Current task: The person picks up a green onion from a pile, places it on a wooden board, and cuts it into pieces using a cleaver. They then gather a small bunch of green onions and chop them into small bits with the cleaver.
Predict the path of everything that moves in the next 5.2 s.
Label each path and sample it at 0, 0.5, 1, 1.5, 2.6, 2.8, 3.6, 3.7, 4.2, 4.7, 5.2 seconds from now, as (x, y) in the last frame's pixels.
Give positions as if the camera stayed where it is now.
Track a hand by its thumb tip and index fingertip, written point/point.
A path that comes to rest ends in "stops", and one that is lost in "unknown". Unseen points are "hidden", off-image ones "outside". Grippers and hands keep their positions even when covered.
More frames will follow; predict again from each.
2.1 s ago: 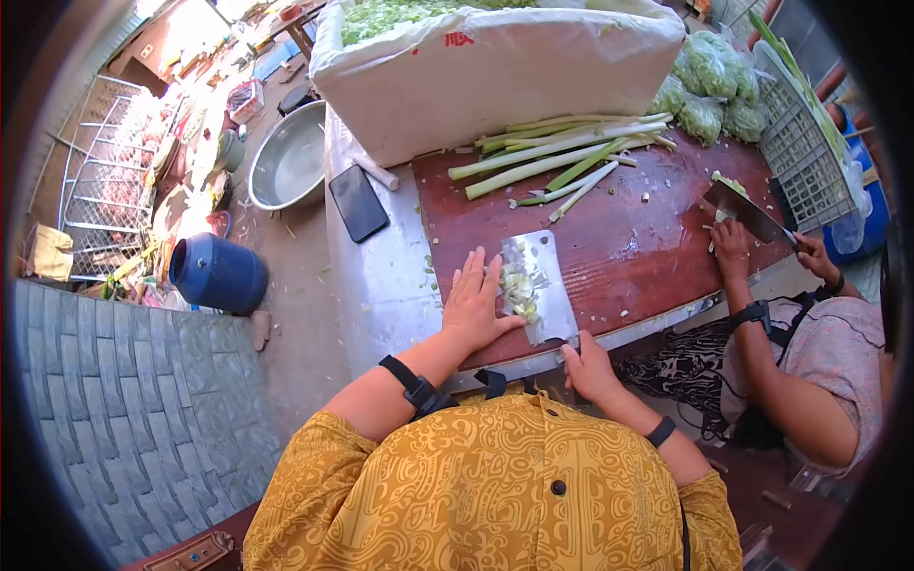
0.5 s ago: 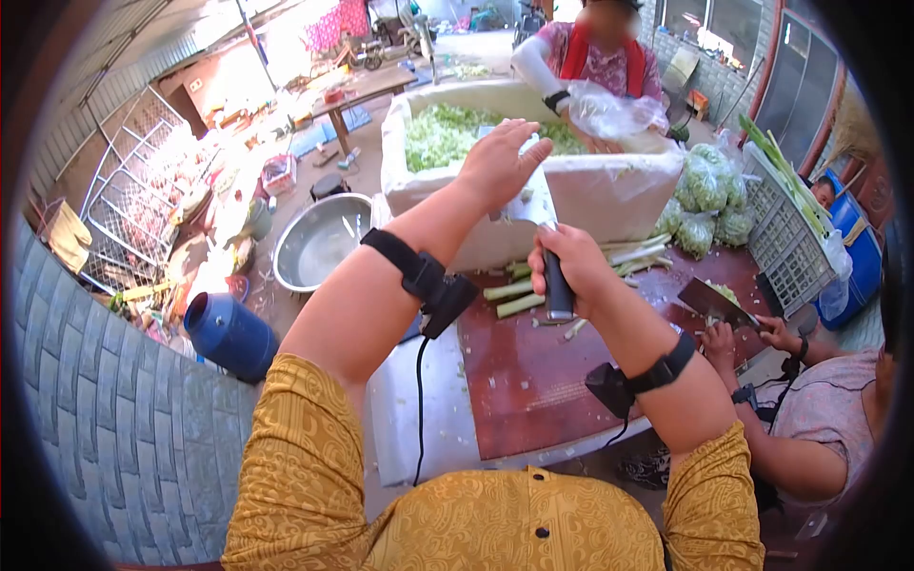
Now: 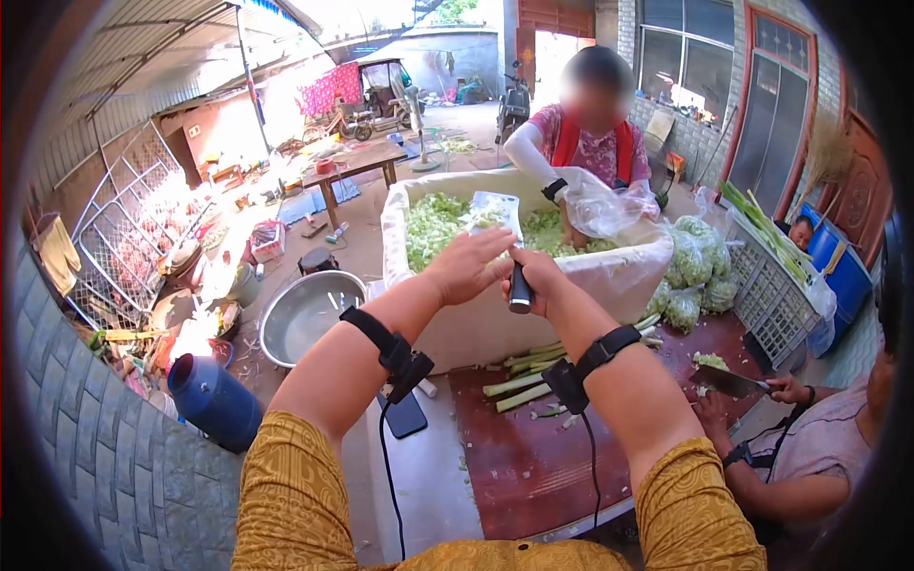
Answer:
steel cleaver with black handle: (498, 223) (505, 242) (510, 258) (544, 293) (609, 508) (622, 515) (661, 485) (656, 483) (646, 480) (628, 458) (613, 407)
long pale green onion: (523, 381) (523, 381) (523, 381) (523, 381) (523, 381) (523, 381) (609, 362) (608, 359) (607, 354) (638, 333) (589, 390)
left hand: (509, 262)/(512, 234) (505, 244)/(504, 227) (493, 228)/(477, 206) (443, 223)/(446, 224) (518, 466)/(521, 449) (527, 428)/(527, 410) (551, 380)/(547, 369) (553, 371)/(550, 360) (551, 360)/(546, 347) (568, 351)/(565, 329) (494, 462)/(492, 431)
right hand: (510, 248)/(506, 260) (520, 266)/(517, 278) (537, 284)/(538, 296) (580, 339)/(579, 350) (616, 564)/(619, 557) outside/(628, 565) (676, 535)/(675, 527) (675, 531)/(673, 523) (660, 526)/(661, 522) (642, 483)/(639, 486) (623, 425)/(622, 430)

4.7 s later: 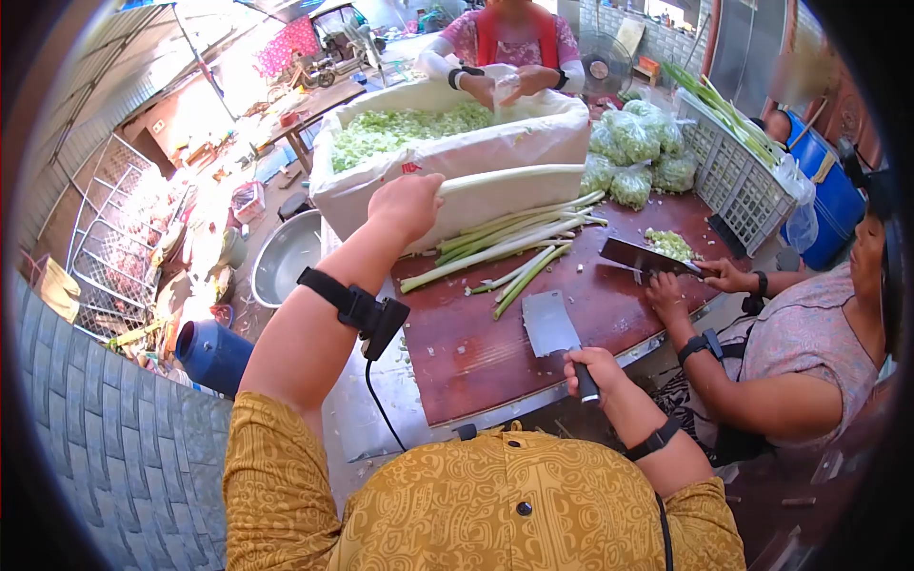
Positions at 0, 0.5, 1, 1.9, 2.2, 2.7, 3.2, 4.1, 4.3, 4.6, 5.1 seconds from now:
steel cleaver with black handle: (550, 324) (531, 271) (576, 313) (496, 378) (497, 379) (489, 370) (466, 335) (598, 350) (600, 348) (599, 348) (567, 348)
long pale green onion: (500, 176) (457, 235) (473, 344) (472, 364) (470, 364) (468, 360) (429, 364) (529, 314) (532, 318) (509, 332) (496, 340)
left hand: (436, 203)/(436, 186) (378, 312)/(374, 283) (409, 398)/(408, 377) (422, 399)/(427, 381) (422, 398)/(428, 381) (423, 396)/(430, 381) (404, 389)/(410, 370) (522, 331)/(518, 304) (526, 332)/(525, 306) (499, 344)/(506, 323) (486, 351)/(493, 332)
right hand: (570, 352)/(568, 357) (544, 290)/(545, 296) (596, 357)/(595, 360) (531, 427)/(539, 415) (531, 429)/(542, 416) (523, 417)/(537, 409) (497, 378)/(511, 373) (607, 408)/(611, 402) (610, 404)/(610, 399) (615, 395)/(612, 400) (588, 391)/(586, 402)

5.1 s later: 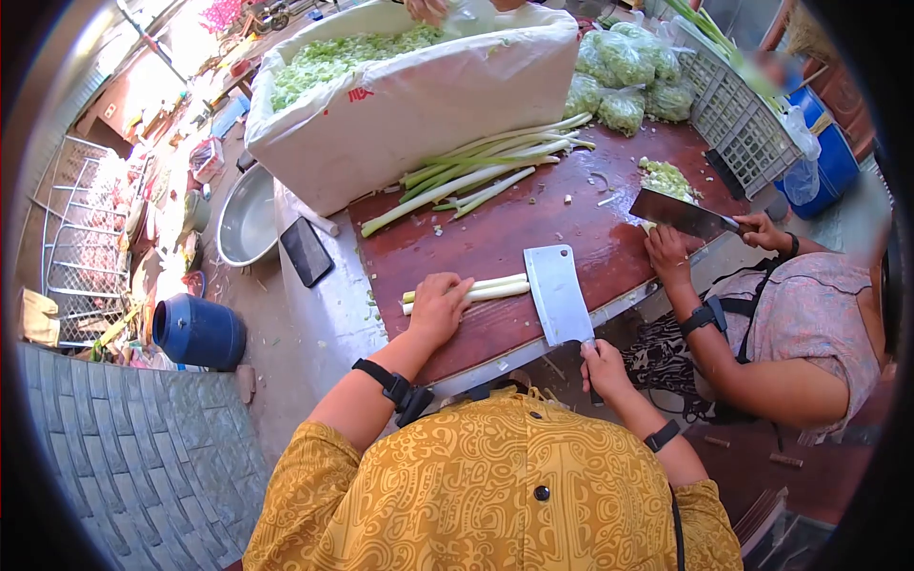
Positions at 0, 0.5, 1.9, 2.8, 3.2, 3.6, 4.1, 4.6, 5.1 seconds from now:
steel cleaver with black handle: (558, 294) (557, 296) (507, 281) (504, 285) (494, 280) (478, 276) (459, 282) (437, 283) (390, 289)
long pale green onion: (476, 290) (474, 292) (451, 295) (448, 300) (447, 299) (445, 298) (453, 300) (462, 300) (465, 276)
left hand: (465, 302)/(472, 281) (465, 300)/(473, 284) (513, 299)/(504, 276) (509, 287)/(507, 282) (509, 286)/(506, 281) (507, 289)/(506, 282) (517, 296)/(516, 287) (529, 298)/(529, 289) (509, 229)/(509, 217)
right hand: (583, 345)/(581, 356) (583, 345)/(581, 359) (527, 338)/(533, 345) (524, 358)/(531, 360) (516, 359)/(520, 360) (501, 361)/(508, 360) (484, 363)/(489, 362) (463, 345)/(460, 352) (459, 371)/(467, 375)

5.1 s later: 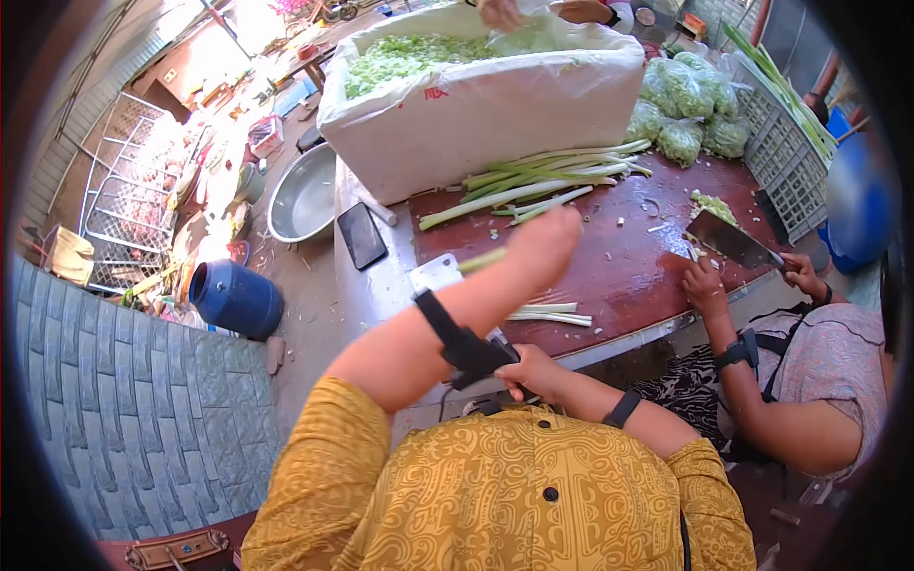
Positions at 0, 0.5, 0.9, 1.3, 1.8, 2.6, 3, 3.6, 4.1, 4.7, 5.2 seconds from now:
steel cleaver with black handle: (443, 281) (604, 306) (632, 331) (626, 329) (592, 306) (596, 293) (594, 294) (572, 297) (565, 289) (510, 309) (510, 309)
long pale green onion: (517, 278) (518, 311) (536, 304) (529, 310) (518, 295) (488, 304) (493, 303) (487, 302) (493, 301) (477, 305) (474, 303)
left hand: (565, 240)/(566, 228) (525, 226)/(519, 221) (578, 308)/(575, 280) (522, 353)/(528, 295) (515, 316)/(518, 289) (544, 317)/(545, 285) (545, 307)/(546, 292) (535, 300)/(532, 286) (486, 327)/(481, 295) (479, 317)/(475, 308) (477, 313)/(473, 309)
right hand: (496, 370)/(503, 374) (615, 395)/(623, 397) (629, 413)/(635, 417) (625, 401)/(628, 407) (599, 380)/(603, 379) (613, 358)/(614, 357) (612, 358)/(618, 350) (603, 356)/(612, 342) (597, 349)/(606, 342) (539, 360)/(558, 355) (538, 364)/(558, 361)

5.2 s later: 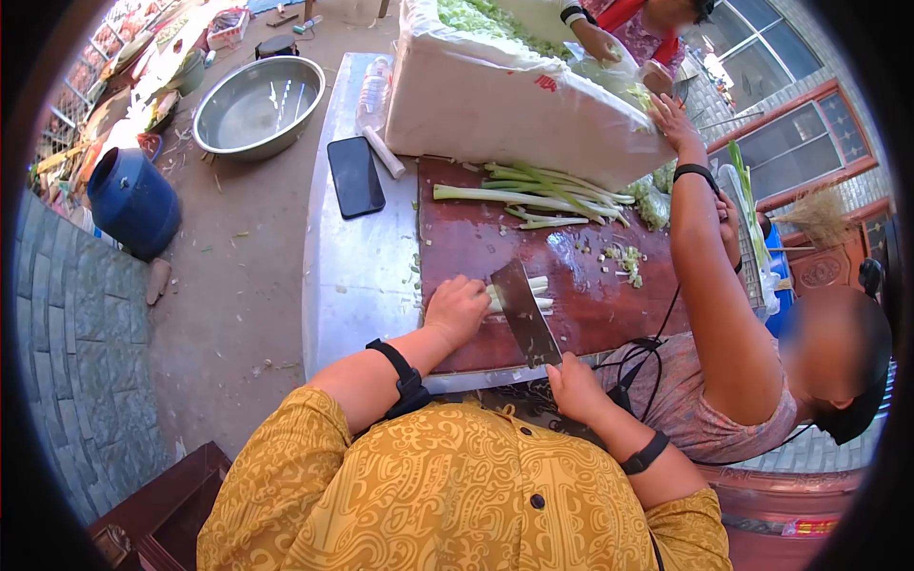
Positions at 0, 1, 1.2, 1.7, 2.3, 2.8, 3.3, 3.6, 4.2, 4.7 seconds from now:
steel cleaver with black handle: (524, 313) (502, 266) (500, 258) (562, 335) (585, 329) (585, 297) (581, 283) (554, 302) (550, 309) (553, 310)
long pale green onion: (494, 298) (493, 298) (493, 302) (506, 268) (535, 280) (533, 280) (532, 279) (522, 292) stops
left hand: (486, 308)/(484, 303) (486, 312)/(486, 305) (481, 321)/(482, 311) (494, 251)/(491, 237) (537, 308)/(534, 264) (534, 307)/(534, 271) (530, 301)/(539, 272) (516, 311)/(528, 278) (513, 308)/(522, 294) (511, 303)/(516, 296)
right hand: (547, 371)/(561, 370) (515, 321)/(529, 322) (509, 315)/(522, 314) (571, 395)/(570, 393) (581, 385)/(589, 375) (586, 346)/(591, 338) (583, 328)/(593, 309) (562, 350)/(578, 310) (556, 361)/(571, 317) (555, 358)/(571, 320)

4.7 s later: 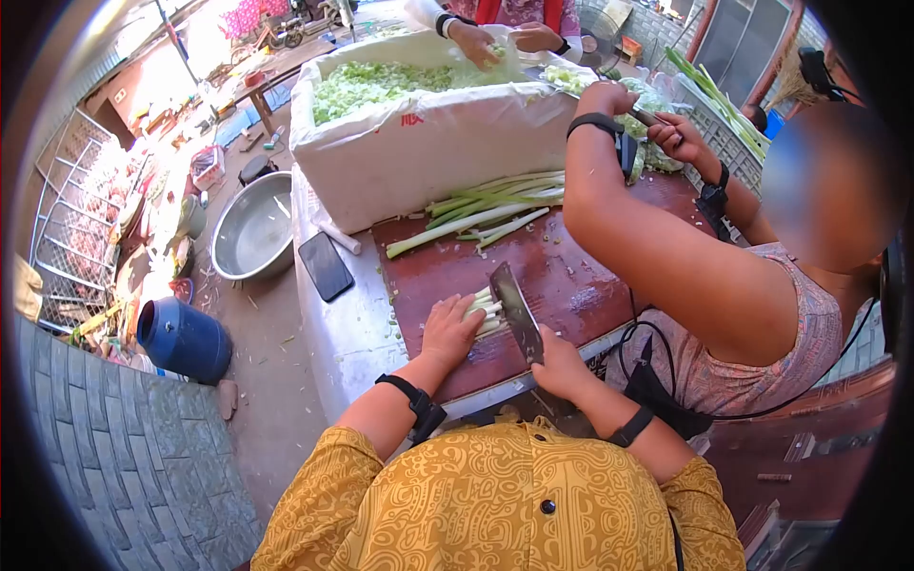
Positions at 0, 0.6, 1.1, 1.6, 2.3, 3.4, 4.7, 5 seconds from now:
steel cleaver with black handle: (517, 313) (517, 309) (506, 316) (514, 318) (522, 311) (497, 298) (494, 303) (501, 309)
left hand: (478, 321)/(480, 312) (485, 341)/(481, 316) (480, 335)/(479, 310) (478, 329)/(478, 314) (479, 326)/(480, 313) (467, 322)/(470, 315) stops
right hand: (538, 357)/(539, 315) (544, 352)/(558, 347) (536, 364)/(546, 355) (541, 370)/(546, 355) (553, 358)/(564, 353) (526, 344)/(541, 341) (522, 344)/(540, 340) (529, 352)/(547, 348)

